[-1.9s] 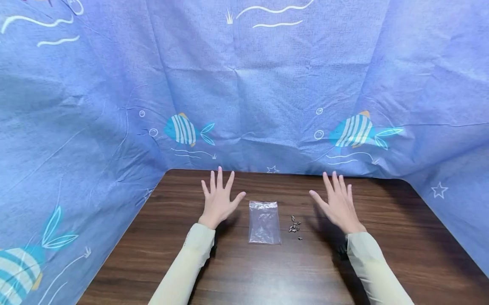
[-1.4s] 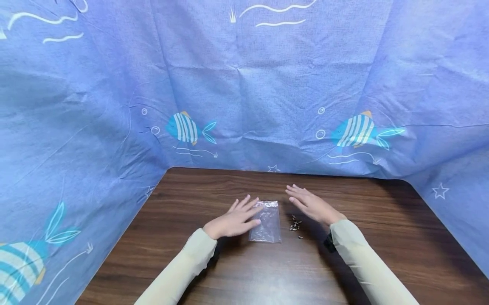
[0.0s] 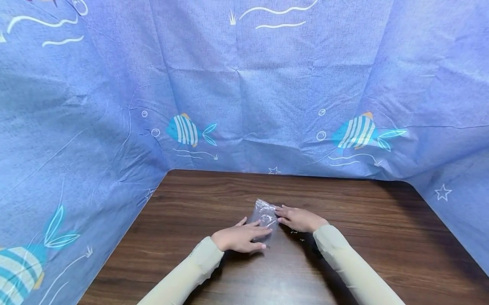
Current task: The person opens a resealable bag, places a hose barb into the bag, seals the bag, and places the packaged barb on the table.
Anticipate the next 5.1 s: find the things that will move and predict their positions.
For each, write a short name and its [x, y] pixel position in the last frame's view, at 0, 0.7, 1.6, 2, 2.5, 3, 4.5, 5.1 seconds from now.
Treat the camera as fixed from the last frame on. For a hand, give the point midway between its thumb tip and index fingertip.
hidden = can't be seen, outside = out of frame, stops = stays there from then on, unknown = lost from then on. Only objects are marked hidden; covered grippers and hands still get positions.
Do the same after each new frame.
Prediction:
clear resealable plastic bag: [264, 222] [258, 215] [257, 213] [259, 214] [257, 213] stops
left hand: [269, 241] [259, 232] [252, 224] [260, 208] [270, 210] [270, 214] [269, 220] [266, 217]
right hand: [277, 217] [279, 225] [272, 231] [277, 217] [281, 209] [277, 212] [270, 215] [270, 214]

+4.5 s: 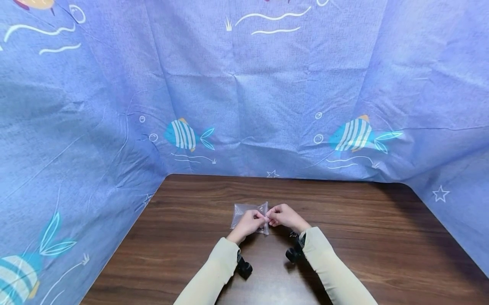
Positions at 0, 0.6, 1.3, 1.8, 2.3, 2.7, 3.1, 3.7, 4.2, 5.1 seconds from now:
clear resealable plastic bag: [251, 217] [251, 217] [258, 219] [260, 220] stops
left hand: [267, 224] [264, 221] [257, 219] [254, 221] [251, 223] [253, 222] [260, 215] [266, 221] stops
right hand: [268, 219] [269, 218] [273, 218] [277, 220] [279, 223] [280, 223] [277, 222] [280, 220] [295, 219] [300, 231]

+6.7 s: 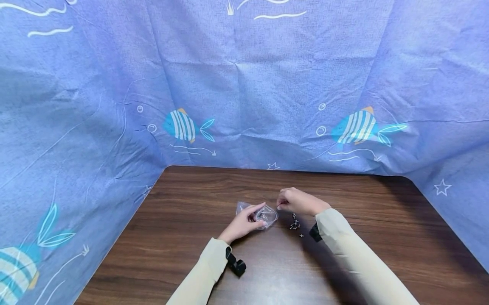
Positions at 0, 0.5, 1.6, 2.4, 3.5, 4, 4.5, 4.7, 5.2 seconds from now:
small metal hose barb: hidden hidden [293, 214] [293, 215] [289, 209] [278, 209] [270, 208] [269, 208] hidden
right hand: [279, 209] [273, 210] [294, 214] [296, 217] [293, 210] [280, 210] [273, 211] stops

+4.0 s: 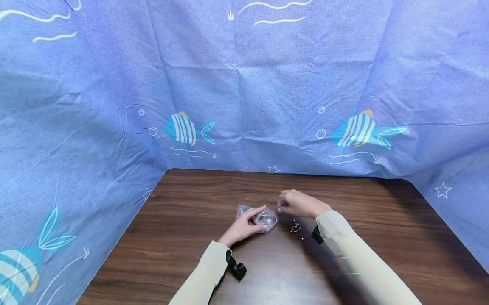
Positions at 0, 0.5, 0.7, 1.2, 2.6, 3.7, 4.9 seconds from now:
small metal hose barb: hidden hidden hidden hidden [293, 221] [292, 220] [276, 211]
right hand: [280, 212] [273, 213] [271, 214] [271, 215] [294, 222] [298, 222] [277, 211]

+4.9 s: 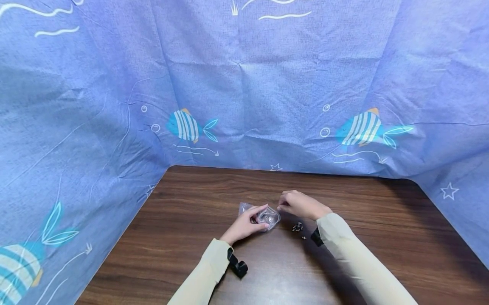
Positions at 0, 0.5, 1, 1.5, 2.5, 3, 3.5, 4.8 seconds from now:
right hand: [280, 210] [275, 212] [274, 215] [287, 219] [302, 225] [301, 225] [302, 225] [299, 217]

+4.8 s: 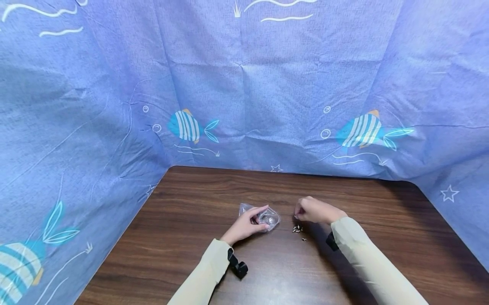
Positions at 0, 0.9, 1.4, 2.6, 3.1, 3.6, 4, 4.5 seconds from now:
small metal hose barb: [295, 217] [279, 211] [275, 210] hidden hidden hidden hidden hidden
right hand: [299, 218] [282, 213] [278, 213] [281, 217] [291, 222] [299, 229] [304, 232] [304, 233]

